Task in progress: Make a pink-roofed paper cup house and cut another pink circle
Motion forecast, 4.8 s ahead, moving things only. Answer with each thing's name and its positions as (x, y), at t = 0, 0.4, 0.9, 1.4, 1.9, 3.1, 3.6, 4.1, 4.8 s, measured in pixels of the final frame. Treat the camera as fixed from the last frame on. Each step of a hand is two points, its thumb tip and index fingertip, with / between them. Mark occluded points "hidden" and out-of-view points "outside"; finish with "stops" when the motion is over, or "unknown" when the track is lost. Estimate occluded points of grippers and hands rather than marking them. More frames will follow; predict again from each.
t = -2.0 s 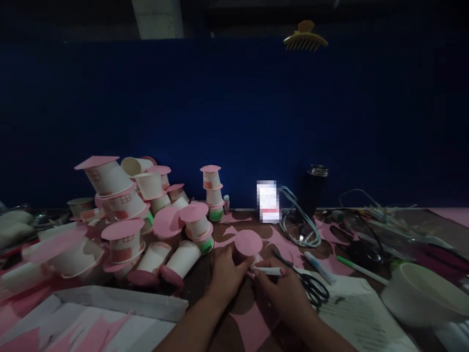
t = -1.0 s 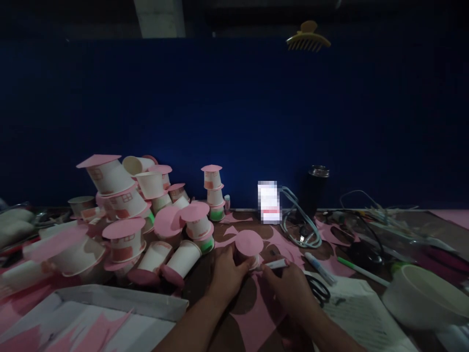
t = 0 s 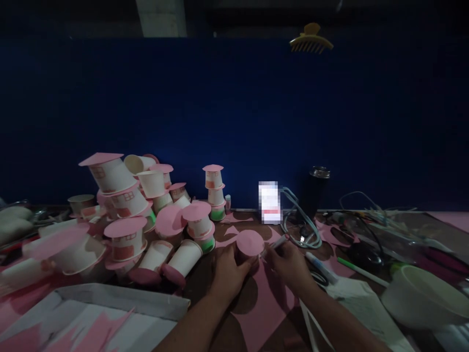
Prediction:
small paper cup house with pink roof: (250, 247) (249, 247) (250, 246) (250, 246) (250, 246) (250, 247) (250, 247) (229, 233) (223, 234)
white marker pen: (276, 245) (275, 237) (270, 230) (266, 225) (258, 222) (240, 226) (243, 220) (301, 221) (255, 260)
left hand: (252, 256)/(243, 246) (252, 256)/(244, 244) (251, 256)/(242, 239) (251, 257)/(242, 238) (252, 258)/(242, 238) (249, 257)/(239, 239) (249, 259)/(241, 241) (235, 240)/(225, 232) (229, 239)/(216, 230)

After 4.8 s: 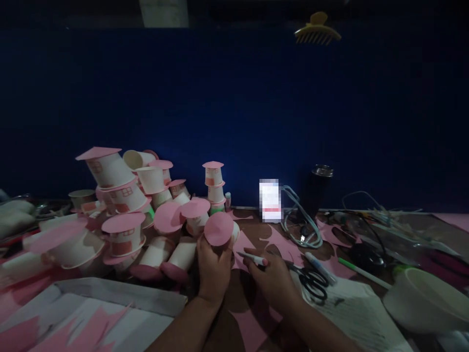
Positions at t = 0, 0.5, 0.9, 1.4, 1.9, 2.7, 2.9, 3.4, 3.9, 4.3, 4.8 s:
small paper cup house with pink roof: (221, 232) (223, 231) (224, 231) (230, 233) (232, 236) stops
white marker pen: (254, 258) (249, 260) (249, 261) (251, 264) (249, 265) (250, 269) (251, 270) (256, 272) (263, 270) (269, 264) (275, 262)
left hand: (228, 236)/(215, 227) (230, 237)/(216, 226) (232, 237)/(217, 227) (237, 239)/(226, 230) (237, 242)/(226, 236) stops
right hand: (248, 257)/(240, 252) (246, 262)/(238, 254) (244, 262)/(239, 266) (246, 263)/(237, 265) (246, 264)/(237, 263) (247, 270)/(242, 277) (248, 272)/(242, 277) (252, 272)/(245, 279) (259, 271)/(253, 279) (261, 263)/(257, 265) (266, 262)/(259, 258)

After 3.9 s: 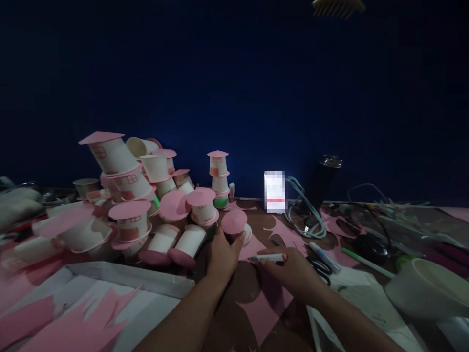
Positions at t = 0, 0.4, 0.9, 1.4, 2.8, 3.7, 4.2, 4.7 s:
small paper cup house with pink roof: (236, 226) (236, 226) (238, 227) (238, 227) (237, 226) (242, 226) (245, 228) (247, 213)
white marker pen: (269, 257) (275, 252) (282, 250) (263, 258) (278, 248) (330, 231) (333, 237) (320, 241)
left hand: (241, 232)/(230, 227) (241, 233)/(230, 227) (243, 233)/(232, 227) (242, 235)/(230, 226) (243, 232)/(230, 224) (249, 232)/(238, 225) (250, 235)/(238, 226) (250, 220)/(239, 214)
right hand: (265, 258)/(259, 266) (267, 251)/(262, 253) (273, 250)/(265, 246) (258, 258)/(252, 263) (269, 247)/(264, 247) (326, 237)/(324, 227) (333, 244)/(324, 232) (326, 255)/(322, 231)

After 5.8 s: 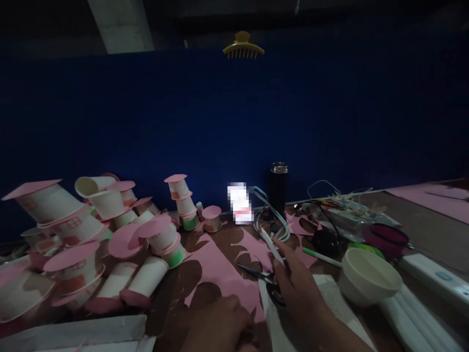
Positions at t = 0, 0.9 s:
white marker pen: (273, 248) (255, 285)
left hand: (245, 327)/(240, 331) (227, 282)/(233, 277)
right hand: (278, 259)/(271, 239) (259, 287)/(254, 290)

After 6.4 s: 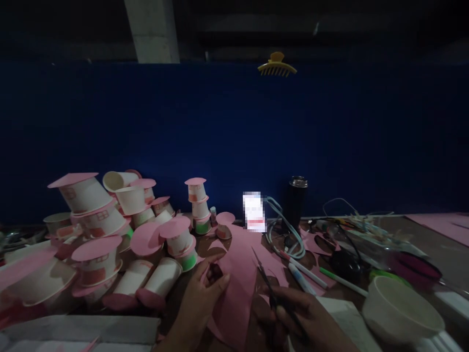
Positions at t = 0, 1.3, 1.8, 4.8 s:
pink paper sheet with circular cutouts: (239, 274) (241, 277) (240, 277) (223, 265)
left hand: (230, 274)/(224, 253) (234, 277)/(228, 258) (232, 276)/(226, 257) (238, 276)/(240, 279)

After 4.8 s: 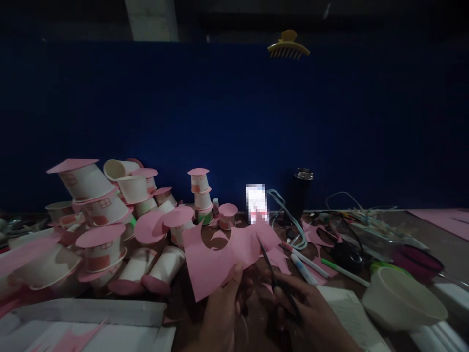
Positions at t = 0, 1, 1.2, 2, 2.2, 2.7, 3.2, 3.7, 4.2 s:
left hand: (243, 265)/(244, 268) (239, 264)/(240, 263) (239, 265)/(244, 269) (239, 265)/(240, 270) (238, 263)/(239, 271) (240, 263)/(242, 286) (238, 262)/(240, 284) (237, 264)/(237, 278) (236, 262)/(234, 267)
right hand: (271, 287)/(262, 273) (271, 291)/(263, 276) (272, 291)/(264, 274) (273, 289)/(263, 273) (273, 290)/(264, 273) (273, 289)/(265, 274) (276, 288)/(268, 282) (275, 290)/(268, 288) (273, 286)/(266, 279)

